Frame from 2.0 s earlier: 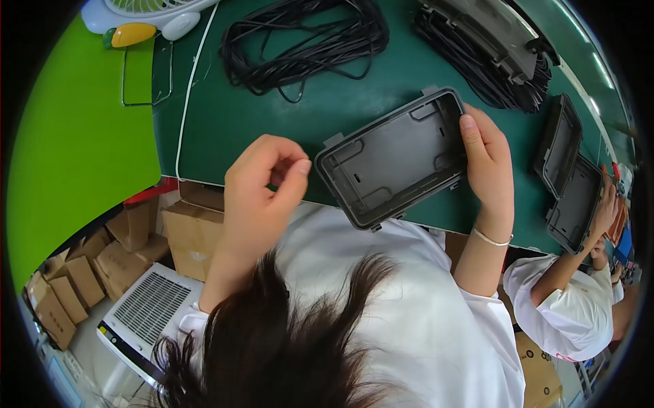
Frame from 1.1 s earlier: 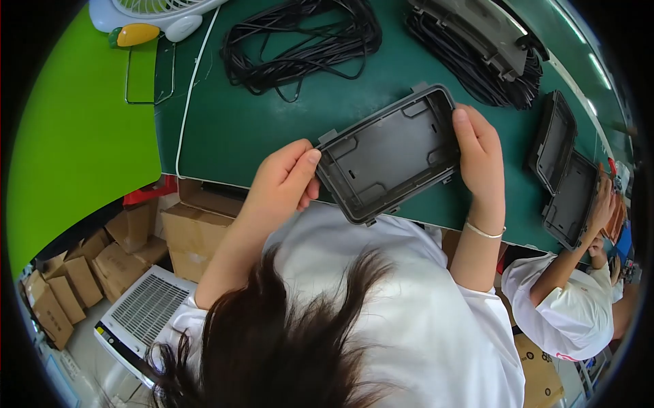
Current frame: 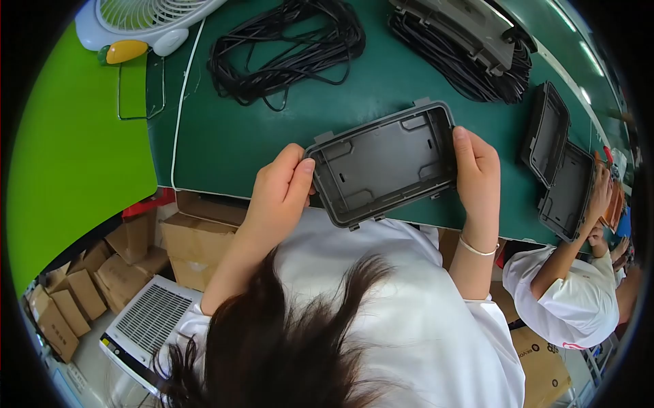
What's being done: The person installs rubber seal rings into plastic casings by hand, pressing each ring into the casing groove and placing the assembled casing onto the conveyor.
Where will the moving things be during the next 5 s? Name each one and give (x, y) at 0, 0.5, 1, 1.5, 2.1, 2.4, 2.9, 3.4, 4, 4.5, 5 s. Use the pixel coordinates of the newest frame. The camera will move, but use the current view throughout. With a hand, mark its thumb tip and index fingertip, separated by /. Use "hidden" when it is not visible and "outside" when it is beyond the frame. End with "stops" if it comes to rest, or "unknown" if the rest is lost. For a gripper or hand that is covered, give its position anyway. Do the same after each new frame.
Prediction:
gray plastic casing: (382, 164) (389, 175) (390, 164) (392, 154) (391, 156) (396, 155) (397, 151) (393, 159) (393, 157) (394, 154) (403, 150)
left hand: (308, 161)/(303, 178) (317, 180)/(319, 140) (347, 104)/(347, 133) (353, 94)/(337, 122) (343, 96)/(339, 129) (360, 133)/(342, 158) (355, 121)/(352, 155) (362, 147)/(340, 167) (360, 167)/(339, 185) (357, 166)/(336, 181) (366, 165)/(346, 179)
right hand: (457, 127)/(452, 154) (462, 180)/(457, 163) (435, 103)/(423, 92) (451, 94)/(424, 96) (448, 103)/(429, 89) (435, 120)/(426, 105) (440, 113)/(423, 121) (439, 140)/(421, 140) (434, 159)/(420, 145) (429, 166)/(417, 150) (439, 175)/(441, 145)

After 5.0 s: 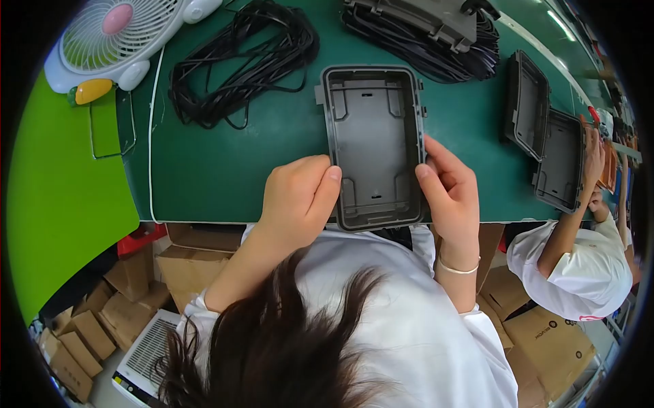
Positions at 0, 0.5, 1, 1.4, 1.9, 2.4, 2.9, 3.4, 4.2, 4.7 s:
gray plastic casing: (374, 147) (373, 140) (367, 136) (367, 134) (370, 129) (370, 140) (475, 248) (557, 152) (554, 142) (554, 142)
gray plastic casing: (417, 15) (417, 15) (417, 15) (417, 15) (417, 15) (417, 15) (417, 15) outside (336, 177) (336, 197)
left hand: (336, 170)/(317, 188) (342, 171)/(317, 191) (338, 167)/(317, 187) (337, 169)/(325, 184) (369, 210)/(358, 149) (406, 122)/(397, 54) (418, 81)/outside outside (196, 256)/(223, 238) (307, 216)/(307, 157)
right hand: (418, 167)/(416, 136) (418, 167)/(414, 136) (418, 177)/(413, 151) (428, 166)/(423, 140) (398, 180)/(426, 127) (418, 179)/(425, 125) (504, 256)/(507, 237) (563, 199)/(571, 189) (344, 227)/(305, 208) (276, 18)/(267, 3)

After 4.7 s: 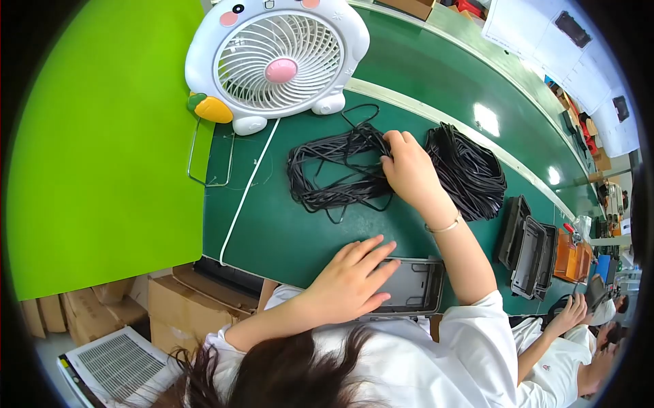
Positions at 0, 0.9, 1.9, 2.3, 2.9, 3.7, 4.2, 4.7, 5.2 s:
black rubber seal ring: hidden (418, 310) (394, 291) (394, 292) (398, 306) (380, 302) (377, 303) (380, 319) (396, 295)
left hand: (383, 295)/(396, 261) (373, 327)/(373, 316) (338, 277)/(336, 285) (334, 287)/(327, 300) (339, 285)/(344, 280) (324, 306)/(324, 309) (338, 305)/(336, 307) (316, 339)/(326, 341) (344, 315)/(344, 331)
right hand: (389, 156)/(388, 141) (493, 287)/(494, 277) (459, 274)/(453, 269) (445, 290)/(444, 286) (469, 309)/(466, 305) (428, 307)/(437, 291) (425, 314)/(427, 304) (439, 312)/(438, 306) (447, 262)/(446, 258)

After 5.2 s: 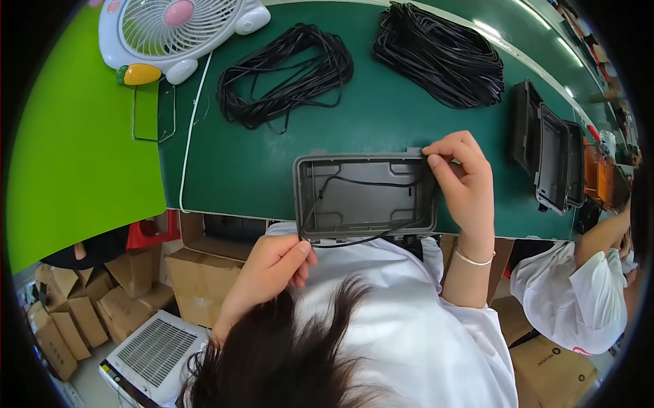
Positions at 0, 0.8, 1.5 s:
left hand: (303, 243)/(309, 264) (293, 243)/(292, 256) (296, 224)/(293, 247)
right hand: (432, 157)/(429, 151) (439, 167)/(440, 165) (436, 169)/(425, 157)

